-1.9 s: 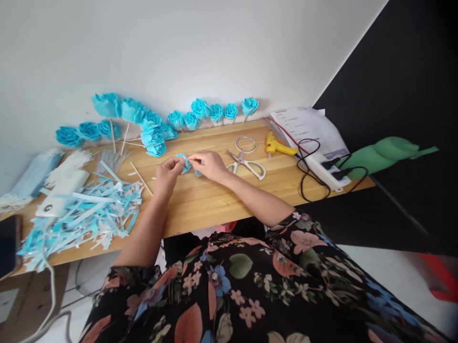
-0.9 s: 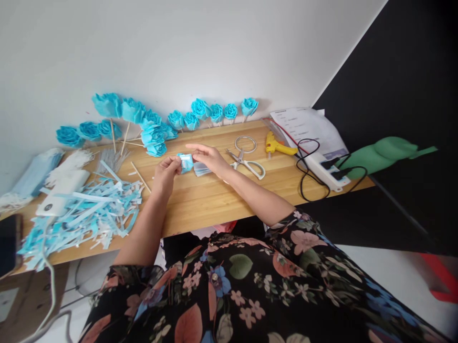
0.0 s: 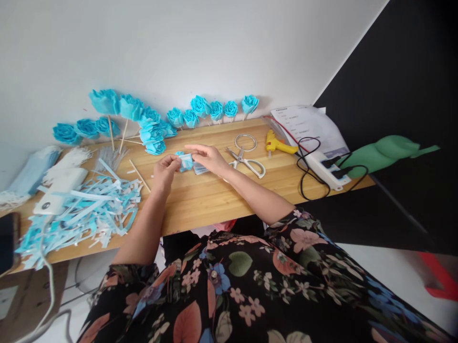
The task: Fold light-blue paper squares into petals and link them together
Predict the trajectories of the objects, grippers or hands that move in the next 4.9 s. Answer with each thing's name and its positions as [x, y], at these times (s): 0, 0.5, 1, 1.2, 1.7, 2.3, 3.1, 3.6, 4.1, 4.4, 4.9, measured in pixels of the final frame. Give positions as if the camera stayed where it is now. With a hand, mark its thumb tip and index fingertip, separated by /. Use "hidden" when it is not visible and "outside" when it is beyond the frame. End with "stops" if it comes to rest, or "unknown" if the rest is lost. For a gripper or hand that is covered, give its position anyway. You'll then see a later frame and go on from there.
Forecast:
left hand: [181, 160]/[180, 164] [179, 156]/[177, 159] [186, 160]/[186, 160] [185, 161]/[187, 162] [185, 161]/[186, 163] [185, 161]/[187, 163] [185, 159]/[185, 161] [185, 161]/[187, 160] [184, 161]/[187, 163] [176, 155]/[178, 155] [186, 160]/[183, 165]
right hand: [192, 156]/[183, 148] [191, 155]/[190, 157] [190, 159]/[190, 162] stops

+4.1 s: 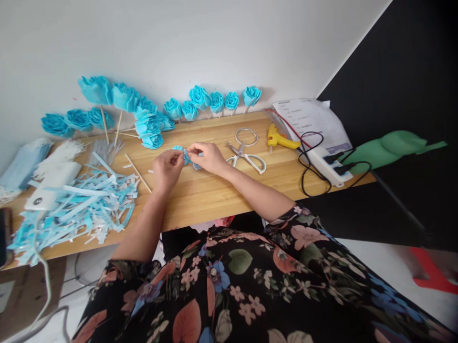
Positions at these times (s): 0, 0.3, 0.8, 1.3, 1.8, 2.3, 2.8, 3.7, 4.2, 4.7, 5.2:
left hand: [182, 156]/[185, 158] [174, 149]/[176, 149] [185, 155]/[181, 160] [181, 154]/[180, 159] [178, 154]/[177, 158] [181, 154]/[182, 155] [183, 155]/[184, 156] [182, 157]/[184, 160] [183, 155]/[185, 158] stops

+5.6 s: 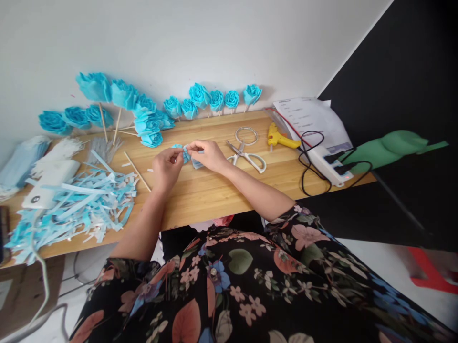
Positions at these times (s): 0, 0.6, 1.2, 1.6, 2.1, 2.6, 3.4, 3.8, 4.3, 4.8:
left hand: [180, 155]/[184, 155] [180, 152]/[177, 156] [179, 153]/[178, 157] [175, 148]/[174, 152] [184, 152]/[186, 153] [184, 155]/[185, 159] [175, 147]/[173, 144] [183, 154]/[181, 159] [178, 154]/[177, 158] [177, 150]/[177, 153]

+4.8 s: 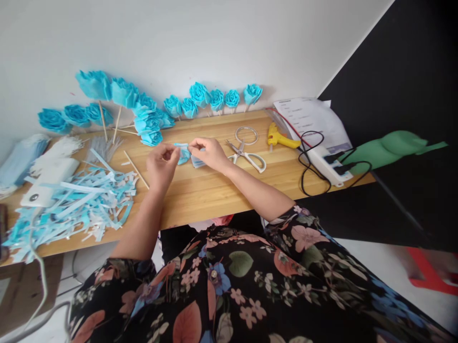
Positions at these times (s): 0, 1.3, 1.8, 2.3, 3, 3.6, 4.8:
left hand: [177, 149]/[177, 152] [183, 154]/[185, 158] [183, 154]/[183, 158] [171, 144]/[174, 147] [182, 151]/[180, 155] [183, 152]/[183, 156] unknown
right hand: [189, 148]/[189, 152] [188, 152]/[189, 156] [188, 152]/[188, 156] [189, 146]/[189, 151] [186, 149]/[186, 152] [188, 151]/[187, 156] [134, 149]/[112, 138]

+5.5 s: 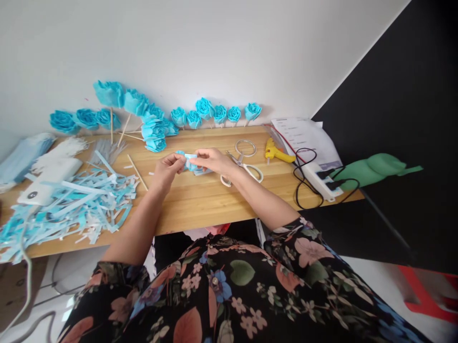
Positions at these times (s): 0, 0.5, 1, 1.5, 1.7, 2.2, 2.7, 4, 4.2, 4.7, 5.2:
left hand: [187, 158]/[184, 164] [190, 161]/[187, 164] [189, 160]/[186, 164] [188, 157]/[185, 162] [193, 161]/[189, 164] [192, 161]/[186, 165] [191, 160]/[189, 161] [191, 162]/[193, 163] [190, 163]/[192, 165] [183, 160]/[185, 163] [113, 160]/[111, 166]

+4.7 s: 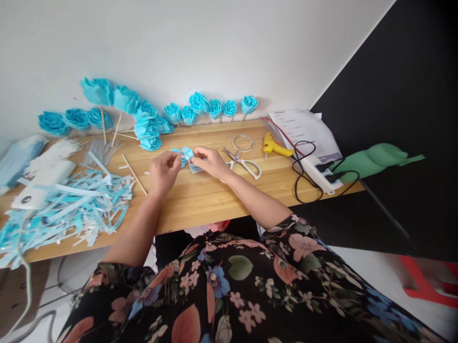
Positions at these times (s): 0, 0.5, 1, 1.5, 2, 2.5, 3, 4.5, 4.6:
light-blue folded paper piece: [187, 154] [185, 149] [178, 161] [183, 158] [192, 140] [188, 150] [190, 154] [181, 148] [181, 148]
left hand: [179, 158]/[180, 161] [106, 161]/[105, 168] [173, 159]/[174, 162] [178, 153]/[177, 159] [164, 154]/[166, 154] [174, 150]/[175, 152] [180, 148]/[188, 151] [180, 153]/[179, 161] [180, 153]/[179, 162]
right hand: [191, 160]/[197, 162] [191, 156]/[193, 160] [185, 167]/[187, 171] [190, 154]/[188, 156] [199, 141]/[196, 139] [195, 148]/[194, 147] [196, 144]/[196, 144] [192, 157]/[189, 141] [192, 156]/[189, 145]

